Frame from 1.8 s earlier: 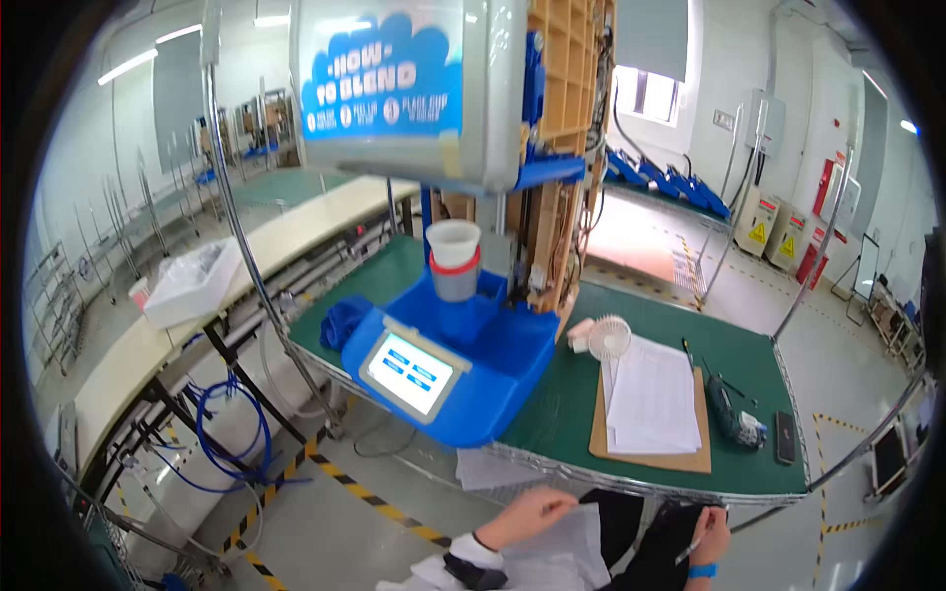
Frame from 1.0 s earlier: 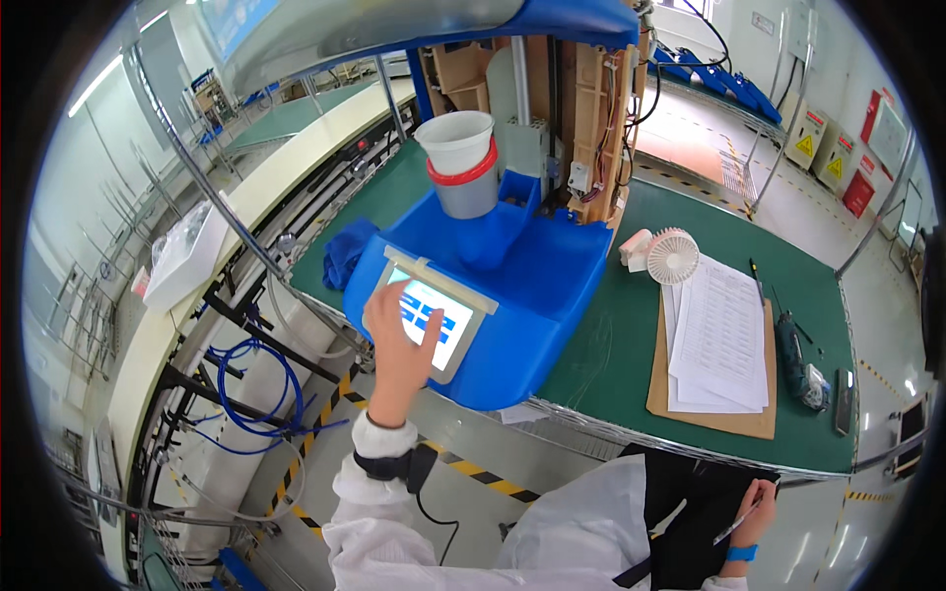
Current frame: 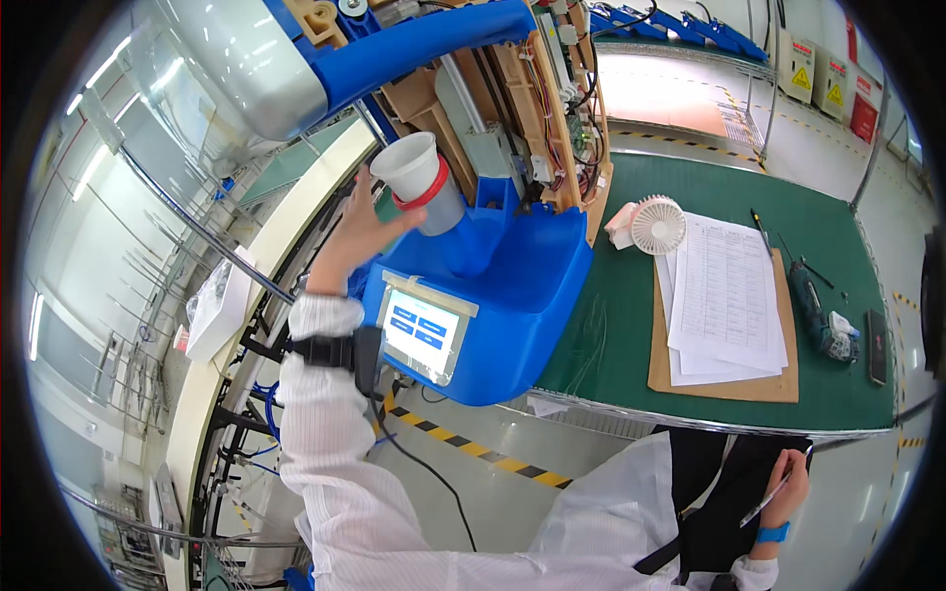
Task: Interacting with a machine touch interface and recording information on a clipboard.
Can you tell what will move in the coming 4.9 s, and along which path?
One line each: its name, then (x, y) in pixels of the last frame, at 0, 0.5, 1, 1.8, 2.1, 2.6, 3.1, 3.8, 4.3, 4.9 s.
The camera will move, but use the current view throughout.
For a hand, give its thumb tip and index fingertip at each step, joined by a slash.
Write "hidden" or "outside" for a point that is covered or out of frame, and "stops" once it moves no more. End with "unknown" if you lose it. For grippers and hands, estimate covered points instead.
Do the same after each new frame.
left hand: (419, 211)/(359, 166) (449, 370)/(433, 332) (390, 345)/(381, 321) (396, 352)/(391, 324) (400, 352)/(393, 326) (423, 358)/(411, 335) (404, 346)/(387, 324) (419, 375)/(406, 350) (411, 381)/(404, 363) (443, 396)/(450, 390)

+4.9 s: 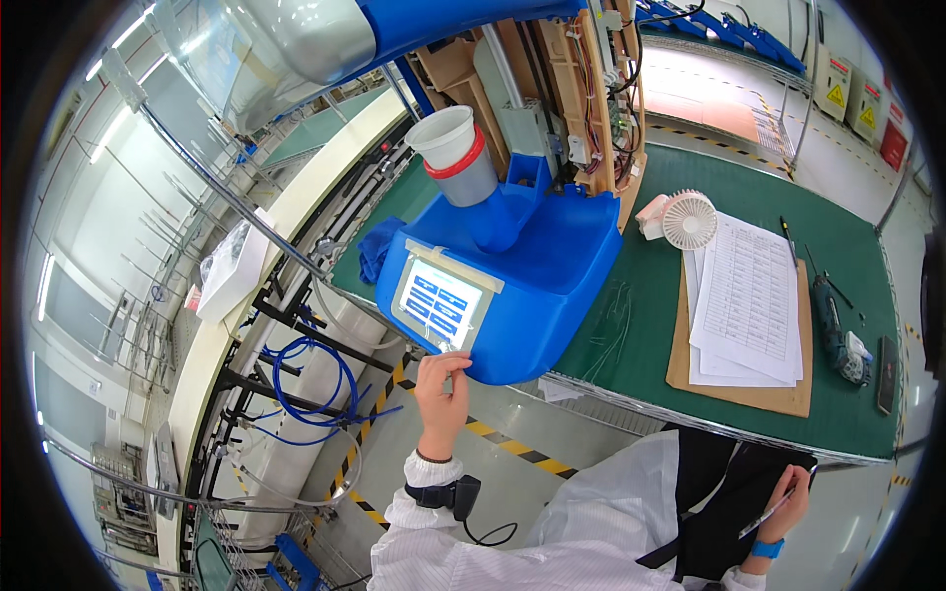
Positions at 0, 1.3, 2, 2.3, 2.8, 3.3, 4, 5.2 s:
left hand: (458, 369)/(465, 363) (418, 338)/(416, 326) (406, 326)/(406, 300) (411, 345)/(414, 320) (419, 347)/(420, 327) (424, 344)/(428, 321) (436, 320)/(441, 299) unknown

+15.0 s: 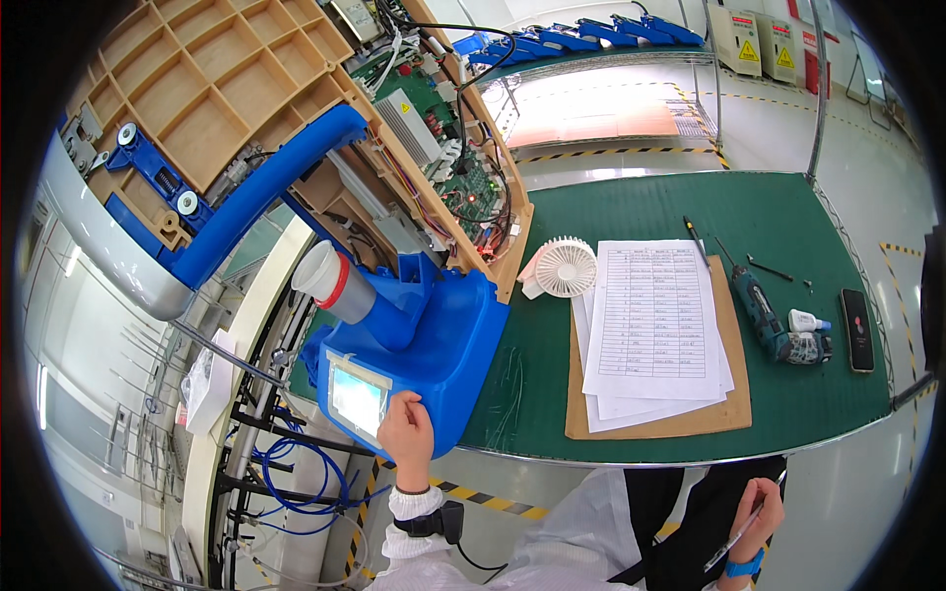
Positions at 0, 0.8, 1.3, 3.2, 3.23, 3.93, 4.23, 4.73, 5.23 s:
left hand: (409, 400)/(413, 398) (410, 401)/(414, 398) (412, 400)/(417, 398) (430, 401)/(429, 396) (431, 400)/(430, 396) (441, 402)/(435, 396) (443, 403)/(436, 396) (442, 405)/(434, 397) (462, 424)/(458, 411)

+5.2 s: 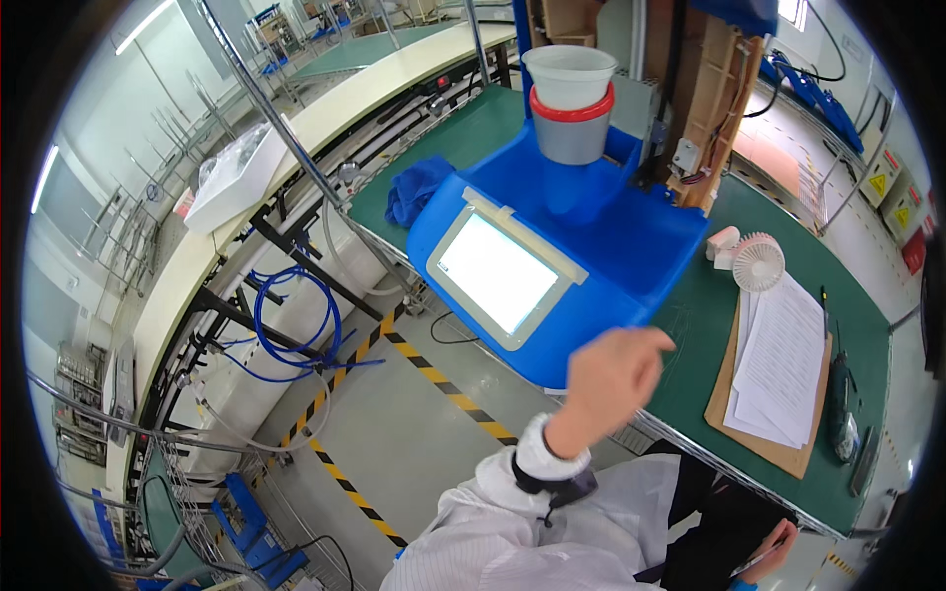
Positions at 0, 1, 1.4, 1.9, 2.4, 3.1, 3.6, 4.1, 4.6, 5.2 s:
clear ballpoint pen: hidden (750, 533) (742, 554) (744, 555) (747, 554) (745, 553) (743, 550) (737, 565) (749, 558) (753, 562)
right hand: (783, 522)/(784, 524) (767, 514)/(766, 517) (762, 523)/(764, 523) (768, 525)/(766, 526) (770, 523)/(768, 525) (772, 521)/(770, 524) (770, 519)/(767, 522) (773, 529)/(772, 532) stops

